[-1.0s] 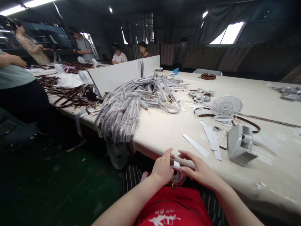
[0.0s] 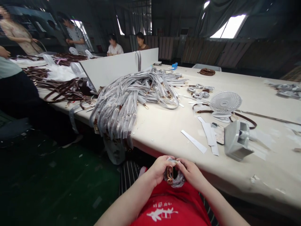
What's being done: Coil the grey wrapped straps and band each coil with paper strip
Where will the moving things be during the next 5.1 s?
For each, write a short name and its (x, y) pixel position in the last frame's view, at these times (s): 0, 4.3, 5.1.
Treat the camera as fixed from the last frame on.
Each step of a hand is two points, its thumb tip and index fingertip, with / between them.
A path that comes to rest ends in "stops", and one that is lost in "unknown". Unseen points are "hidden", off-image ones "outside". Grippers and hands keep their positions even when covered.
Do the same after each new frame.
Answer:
left hand: (176, 165)/(176, 160) (144, 128)/(158, 133) unknown

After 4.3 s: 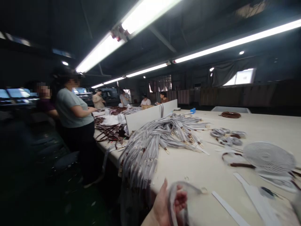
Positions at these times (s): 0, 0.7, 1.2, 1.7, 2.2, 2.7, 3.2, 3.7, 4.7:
grey wrapped strap with gold clasps: (175, 196) hidden hidden outside outside outside outside outside outside

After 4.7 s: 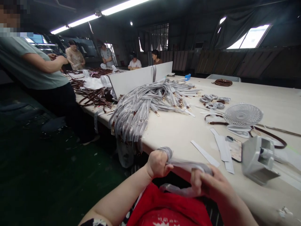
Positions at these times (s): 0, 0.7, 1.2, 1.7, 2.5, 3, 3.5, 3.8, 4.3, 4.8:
grey wrapped strap with gold clasps: (175, 161) (187, 143) (186, 127) (173, 114) (166, 116) (172, 127) (174, 153) (175, 151) (176, 168) (176, 146)
left hand: (176, 164)/(172, 160) (183, 127)/(190, 147) (177, 112)/(192, 130) unknown
right hand: (196, 170)/(194, 189) (184, 147)/(186, 153) (184, 143)/(178, 147) (205, 159)/(203, 172) (180, 151)/(180, 142) (187, 158)/(177, 171) (186, 152)/(184, 157) (181, 150)/(173, 150) (179, 160)/(179, 164) (179, 151)/(178, 158)

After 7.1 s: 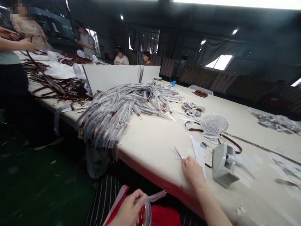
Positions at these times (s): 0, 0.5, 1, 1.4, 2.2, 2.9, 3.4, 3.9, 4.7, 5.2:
grey wrapped strap with gold clasps: (144, 212) (140, 217) (138, 222) (140, 222) outside (153, 220) (156, 220) (147, 204) (162, 175) (164, 178)
white paper strip: (179, 154) (171, 172) (152, 219) (145, 211) (151, 202) (157, 200) (157, 202) (153, 194) (162, 180) (164, 185)
left hand: (148, 194)/(145, 202) (143, 195)/(142, 202) (141, 196)/(142, 204) (142, 198)/(144, 204) (150, 205)/(149, 220) (155, 204)/(154, 209) (157, 209)/(155, 199) (158, 201)/(159, 195) (165, 173)/(163, 171) (166, 177)/(165, 174)
right hand: (184, 161)/(183, 164) (175, 174)/(171, 170) (157, 215)/(162, 224) (150, 212)/(150, 217) (147, 199)/(152, 208) (159, 191)/(155, 201) (156, 210)/(158, 207) (159, 201)/(153, 197) (227, 173)/(224, 166) (233, 179)/(232, 179)

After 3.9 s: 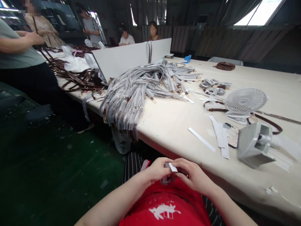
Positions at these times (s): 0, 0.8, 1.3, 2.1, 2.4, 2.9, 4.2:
grey wrapped strap with gold clasps: (168, 174) (181, 152) (182, 155) (185, 161) (181, 160) (180, 161) (184, 166)
white paper strip: (173, 167) (181, 156) (183, 160) (189, 166) (185, 163) (182, 161) (181, 160)
piece of clear tape: hidden hidden (266, 157) (199, 168) (188, 170) (185, 170) hidden
left hand: (178, 173)/(178, 168) (184, 151)/(181, 149) (184, 154)/(183, 152) (191, 163)/(188, 157) (186, 162)/(184, 156) (190, 167)/(184, 158) (182, 154)/(180, 159)
right hand: (179, 173)/(173, 169) (258, 153)/(255, 146) (265, 159)/(263, 159) (205, 168)/(201, 174) (189, 170)/(189, 178) (188, 172)/(186, 177) (183, 173)/(180, 159)

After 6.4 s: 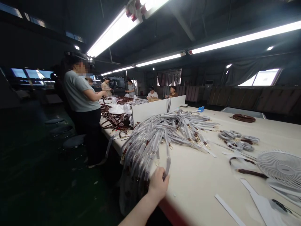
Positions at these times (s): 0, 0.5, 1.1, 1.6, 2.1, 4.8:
grey wrapped strap with gold clasps: (168, 158) (174, 192) (206, 224) outside outside (194, 219)
left hand: (168, 178)/(167, 177) (185, 201)/(190, 209) outside (180, 198)/(184, 205) outside outside

